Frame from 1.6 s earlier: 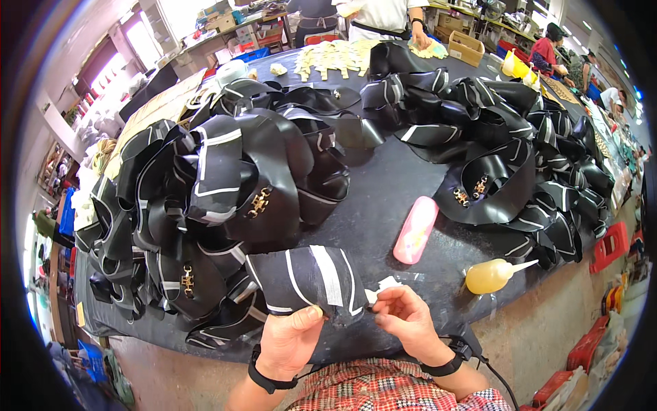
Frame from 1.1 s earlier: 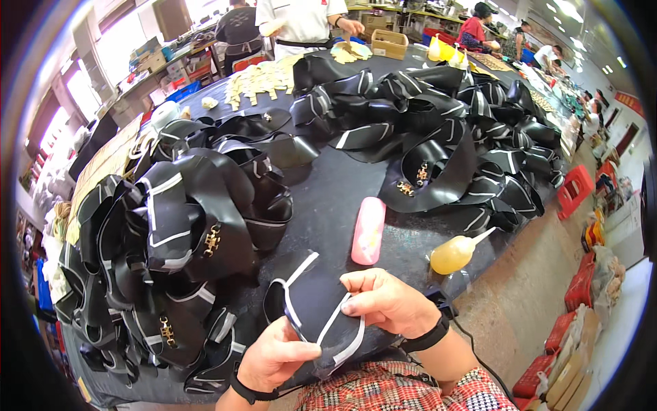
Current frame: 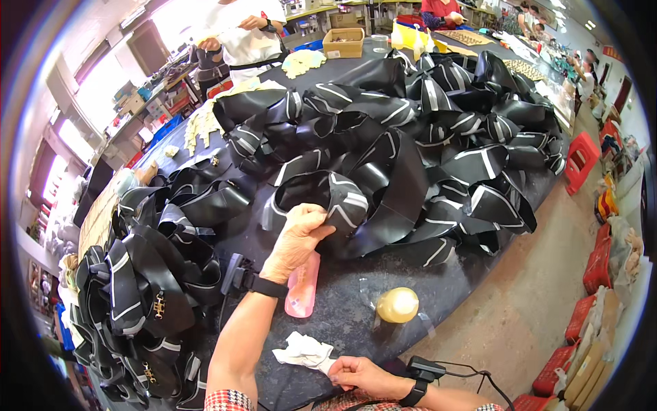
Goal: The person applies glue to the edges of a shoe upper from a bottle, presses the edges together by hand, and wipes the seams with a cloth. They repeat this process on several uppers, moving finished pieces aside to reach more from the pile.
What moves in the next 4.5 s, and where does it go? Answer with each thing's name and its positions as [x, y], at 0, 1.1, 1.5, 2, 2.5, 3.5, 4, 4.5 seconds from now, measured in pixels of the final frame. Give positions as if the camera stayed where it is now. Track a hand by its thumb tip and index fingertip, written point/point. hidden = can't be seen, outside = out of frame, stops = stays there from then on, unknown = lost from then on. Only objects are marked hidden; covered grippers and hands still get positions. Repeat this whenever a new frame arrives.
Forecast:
black shoe upper with white tape: [318, 203] [321, 220] stops
black shoe upper with white tape: [191, 378] [191, 378] [191, 378] [191, 378] [191, 378] [199, 386] [215, 402] [247, 394]
white cloth: [304, 351] [294, 350] [537, 350] [381, 290] [419, 283] [313, 332] stops
left hand: [330, 235]/[327, 221] [265, 346]/[267, 339] [363, 352]/[353, 315] [411, 319]/[404, 300] [403, 322]/[400, 296] [213, 405]/[191, 392] outside [228, 386]/[229, 377]
right hand: [331, 379]/[329, 379] [316, 368]/[309, 361] [553, 340]/[558, 317] [409, 308]/[401, 298] [441, 310]/[458, 298] [279, 372]/[277, 363] [225, 392]/[224, 382] outside/[267, 402]

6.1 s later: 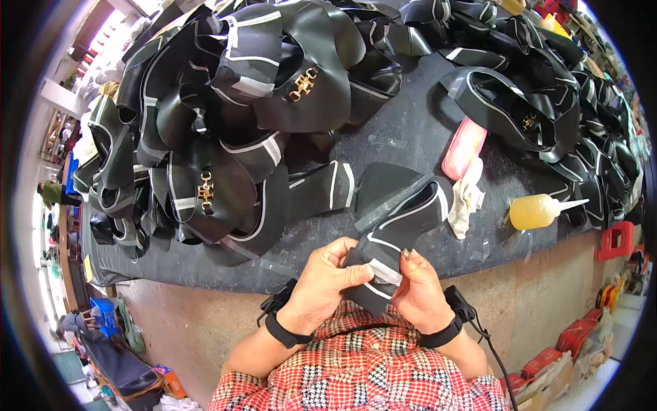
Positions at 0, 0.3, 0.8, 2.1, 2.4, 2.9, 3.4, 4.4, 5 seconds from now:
black shoe upper with white tape: [395, 228] [387, 223] [408, 235] [508, 174] [526, 169] [517, 186] [484, 168] [485, 135] [480, 125]
yellow glue bottle: [535, 211] [535, 211] [535, 211] [535, 211] [528, 209] [542, 169] [530, 150] [520, 145] [508, 143]
left hand: [371, 273]/[370, 252] [362, 289]/[378, 263] [347, 257]/[366, 234] [362, 235]/[358, 211] [361, 229]/[357, 205] [360, 240]/[353, 211] [354, 241]/[347, 209] stops
right hand: [405, 252]/[389, 245] [391, 254]/[375, 239] [419, 284]/[410, 282] [550, 231]/[519, 206] [542, 215]/[521, 197] [560, 191]/[525, 147] [538, 166]/[525, 136] [528, 160]/[515, 134] [517, 155]/[503, 131]

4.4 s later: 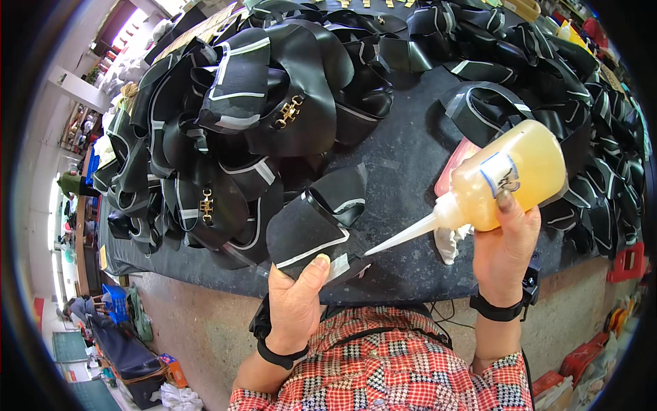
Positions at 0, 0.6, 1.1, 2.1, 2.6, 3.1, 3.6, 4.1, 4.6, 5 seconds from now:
black shoe upper with white tape: [318, 226] [318, 224] [317, 228] [317, 229] [321, 226] [313, 229] [302, 235] [305, 233] [349, 231] [350, 227]
yellow glue bottle: [503, 177] [489, 174] [487, 170] [478, 166] [458, 171] [442, 191] [443, 203] [481, 211] [516, 230] [508, 227]
left hand: [322, 262]/[316, 229] [321, 262]/[315, 231] [313, 267]/[312, 231] [312, 263]/[313, 235] [308, 259]/[312, 224] [299, 258]/[304, 234] [288, 267]/[294, 237] [305, 271]/[298, 235] [353, 266]/[344, 233] [351, 244]/[348, 215]
right hand: [509, 195]/[502, 162] [496, 189]/[488, 159] [497, 183]/[485, 158] [486, 177]/[469, 156] [469, 175]/[448, 163] [465, 192]/[438, 181] [458, 209]/[438, 193] [491, 218]/[475, 194] [494, 262]/[502, 203] [526, 233]/[506, 213]

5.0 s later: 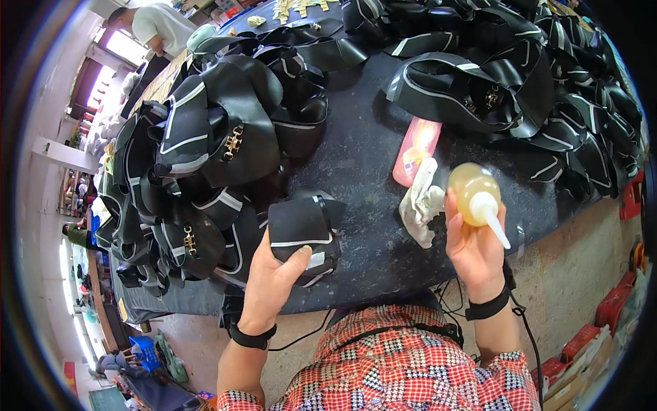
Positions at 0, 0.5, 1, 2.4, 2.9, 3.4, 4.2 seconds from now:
black shoe upper with white tape: [305, 234] [293, 237] [300, 243] [294, 256] [299, 256] [286, 253] [292, 256]
yellow glue bottle: [475, 195] [495, 217] [487, 217] stops
left hand: [308, 250]/[302, 224] [278, 255]/[281, 229] [297, 266]/[297, 239] [239, 274]/[260, 234] [243, 261]/[271, 229] [247, 257]/[265, 237] [238, 248]/[261, 239]
right hand: [498, 196]/[470, 181] [516, 232]/[483, 209] [364, 285]/[344, 255] [414, 281]/[416, 275] [386, 288]/[395, 293] [263, 291]/[256, 270] [318, 303]/[321, 298]

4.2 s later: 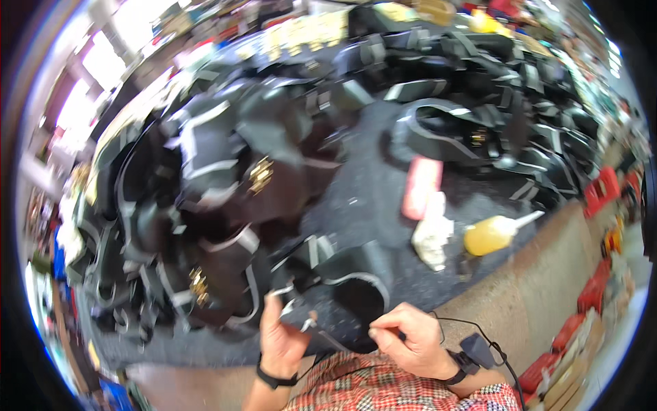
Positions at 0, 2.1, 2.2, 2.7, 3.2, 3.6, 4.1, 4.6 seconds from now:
black shoe upper with white tape: [334, 293] [450, 112] stops
black shoe upper with white tape: [255, 288] [255, 288] [274, 275] [326, 284] [412, 343] [378, 245] stops
left hand: [265, 289]/[285, 279] [319, 340]/[323, 349] [308, 321]/[311, 329] [263, 281]/[265, 283] [225, 266]/[227, 268] [340, 320]/[349, 326] [365, 341]/[383, 335] [425, 329]/[430, 309]
right hand: [375, 333]/[378, 327] [367, 256]/[370, 260] [331, 232]/[331, 223] [404, 281]/[410, 277] [483, 367]/[500, 356] [419, 322]/[430, 316] [377, 354]/[382, 341] [441, 347]/[437, 343]

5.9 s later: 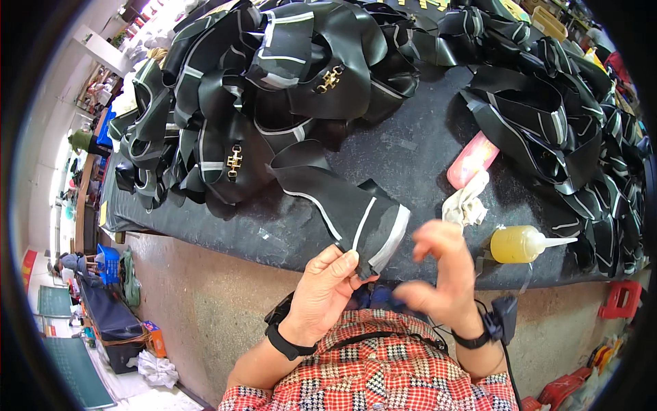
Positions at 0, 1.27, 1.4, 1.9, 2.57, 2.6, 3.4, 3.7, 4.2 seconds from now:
black shoe upper with white tape: [344, 211] [344, 205] [351, 214] [345, 216] [368, 204] [369, 204] [351, 205] [302, 168] [304, 183]
left hand: [350, 253]/[360, 241] [380, 247]/[393, 225] [382, 251]/[395, 232] [363, 252]/[366, 232] [364, 245]/[367, 226] [364, 244]/[367, 225] [362, 232]/[360, 210] [310, 189]/[303, 167] [299, 191]/[301, 177]
right hand: [396, 290]/[417, 235] [456, 250]/[437, 247] [421, 237]/[410, 233] [399, 226]/[399, 197] [385, 230]/[413, 216] [383, 229]/[412, 216] [379, 227]/[393, 228] [436, 276]/[428, 259] [520, 250]/[500, 232]

